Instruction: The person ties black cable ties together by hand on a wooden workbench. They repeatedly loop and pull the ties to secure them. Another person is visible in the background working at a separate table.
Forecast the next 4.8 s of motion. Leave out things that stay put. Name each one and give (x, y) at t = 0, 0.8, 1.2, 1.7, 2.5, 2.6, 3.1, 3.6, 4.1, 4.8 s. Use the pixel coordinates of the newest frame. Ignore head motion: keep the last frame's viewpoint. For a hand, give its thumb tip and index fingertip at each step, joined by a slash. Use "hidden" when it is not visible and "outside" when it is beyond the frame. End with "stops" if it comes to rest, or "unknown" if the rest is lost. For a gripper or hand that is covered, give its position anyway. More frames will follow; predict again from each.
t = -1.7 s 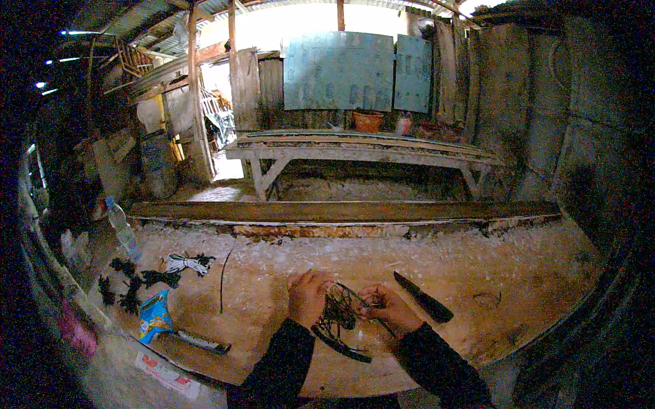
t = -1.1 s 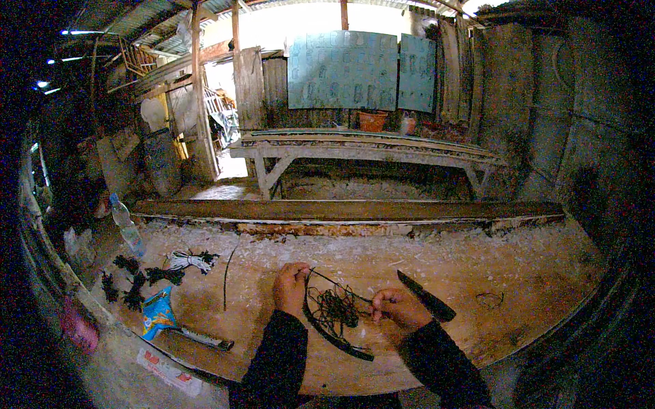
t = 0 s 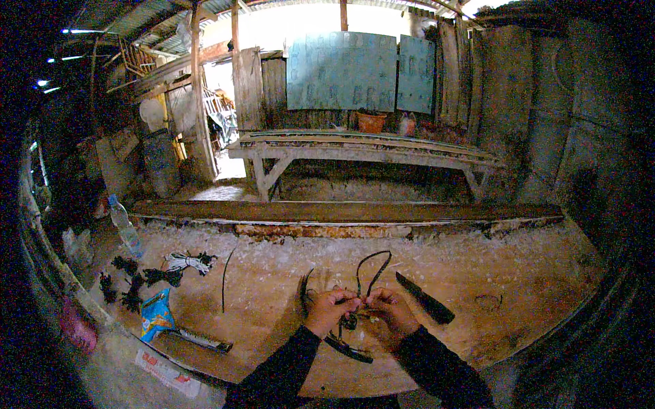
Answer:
thin black tie strip: (370, 268) (363, 281) (346, 277) (341, 275) (338, 278) (338, 278) (337, 278) (344, 283) (363, 279) (366, 278)
right hand: (371, 299)/(371, 299) (362, 311)/(366, 308) (362, 310)/(363, 306) (363, 314)/(361, 304) (369, 300)/(368, 300) (368, 302)/(366, 301) (365, 303)/(363, 306) (369, 300)/(369, 303) (369, 301)/(369, 305) (367, 310)/(369, 304)

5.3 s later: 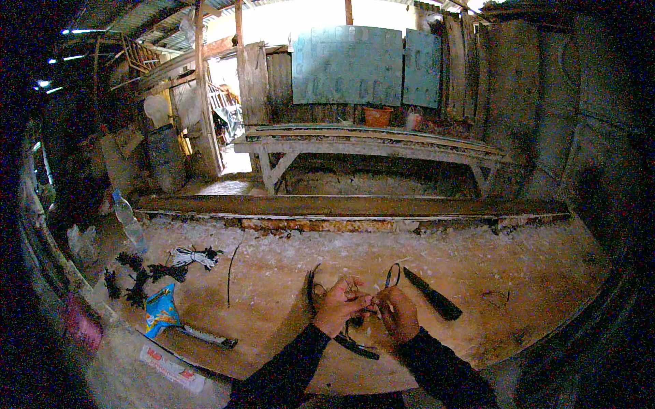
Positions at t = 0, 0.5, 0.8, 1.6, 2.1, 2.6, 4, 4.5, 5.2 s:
thin black tie strip: (390, 281) (373, 303) (371, 300) (381, 286) (368, 301) (368, 303) (368, 301) (370, 298) (371, 296)
left hand: (367, 298)/(362, 285) (371, 305)/(373, 295) (370, 304)/(370, 296) (369, 303)/(365, 287) (365, 296)/(363, 287) (366, 295)/(365, 292) (368, 300)/(366, 298) (360, 293)/(358, 291) (369, 303)/(371, 296)

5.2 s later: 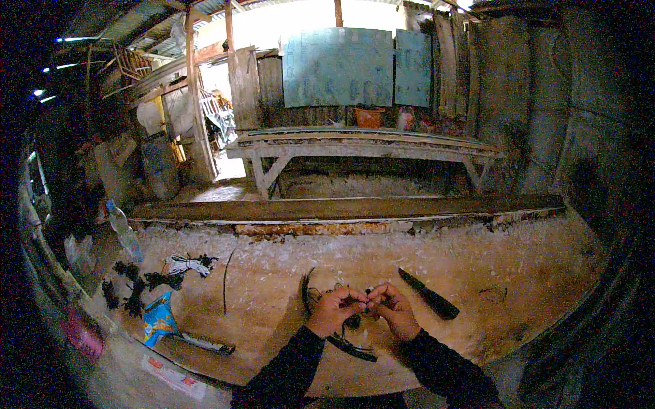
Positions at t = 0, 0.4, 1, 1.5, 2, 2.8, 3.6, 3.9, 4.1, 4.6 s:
thin black tie strip: (366, 299) (365, 301) (370, 295) (370, 297) (364, 289) (384, 310) (355, 298) (370, 299) (384, 310) (345, 297)
left hand: (364, 306)/(366, 298) (355, 307)/(360, 301) (359, 302)/(353, 274) (370, 314)/(369, 286) (348, 291)/(345, 277) (386, 325)/(375, 321) (341, 286)/(337, 282) (366, 308)/(358, 302) (381, 328)/(372, 321) (332, 282)/(328, 281)
right hand: (370, 305)/(373, 298) (370, 315)/(370, 309) (369, 304)/(372, 293) (381, 292)/(384, 293) (391, 288)/(385, 290) (397, 291)/(390, 281) (370, 317)/(371, 313) (376, 301)/(383, 297) (387, 285)/(393, 284) (364, 311)/(361, 307)

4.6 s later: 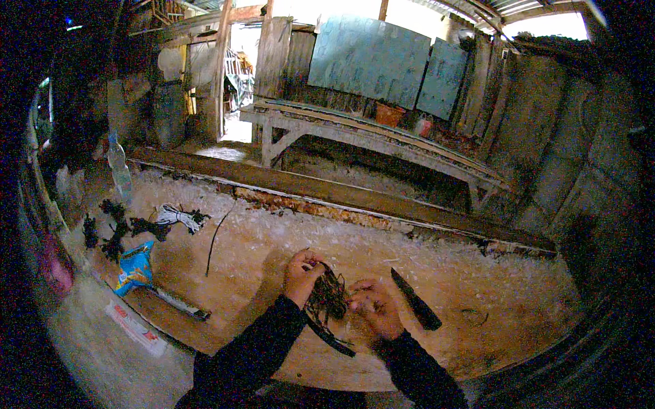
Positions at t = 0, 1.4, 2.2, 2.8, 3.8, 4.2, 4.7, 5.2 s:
thin black tie strip: (337, 284) (336, 282) (366, 300) (349, 275) (365, 294) (333, 283) (351, 288) (358, 283)
left hand: (325, 267)/(321, 264) (324, 267)/(320, 264) (358, 314)/(356, 308) (330, 272)/(325, 269) (360, 308)/(352, 304) (321, 268)/(320, 265) (339, 294)/(340, 290) (342, 284)/(334, 281)
right hand: (354, 303)/(352, 298) (354, 303)/(353, 300) (374, 285)/(379, 283) (367, 288)/(368, 282) (384, 279)/(387, 277) (348, 311)/(345, 307) (363, 298)/(369, 295) (373, 287)/(374, 281)

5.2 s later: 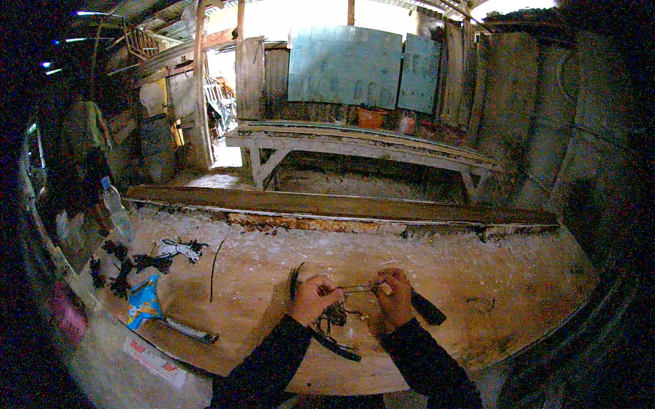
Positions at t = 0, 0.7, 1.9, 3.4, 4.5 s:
thin black tie strip: (356, 289) (345, 296) (334, 298) (325, 294) (367, 304)
left hand: (341, 293)/(333, 291) (330, 293)/(330, 290) (322, 284)/(318, 282) (318, 279)/(315, 281) (360, 321)/(360, 321)
right hand: (371, 292)/(371, 285) (358, 308)/(360, 304) (352, 318)/(353, 318) (339, 328)/(334, 322) (371, 285)/(376, 286)

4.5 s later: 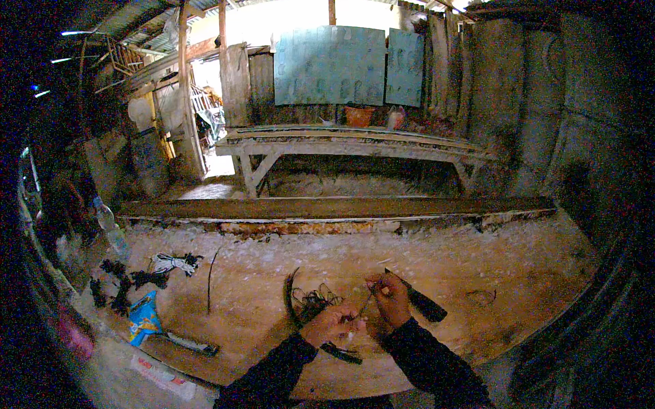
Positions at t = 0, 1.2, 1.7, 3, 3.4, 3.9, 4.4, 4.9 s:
thin black tie strip: (364, 305) (323, 301) hidden hidden hidden hidden hidden hidden
wide black strip: (329, 348) (329, 348) (310, 336) (347, 315) (347, 317) (346, 319) (345, 317) (340, 314)
curved black strip: (325, 350) (325, 350) (306, 336) (307, 342) (312, 358) stops
left hand: (359, 323)/(359, 323) (310, 282)/(306, 284) (291, 296)/(277, 299) (311, 290)/(301, 296) (346, 308)/(343, 305) (338, 303)/(339, 304) (340, 300)/(340, 301) (335, 302)/(331, 302)
right hand: (367, 286)/(372, 287) (338, 320)/(344, 321) (353, 304)/(362, 306) (352, 304)/(358, 296) (351, 305)/(356, 297) (352, 306)/(354, 301) (348, 309)/(353, 298) (348, 313)/(347, 300)

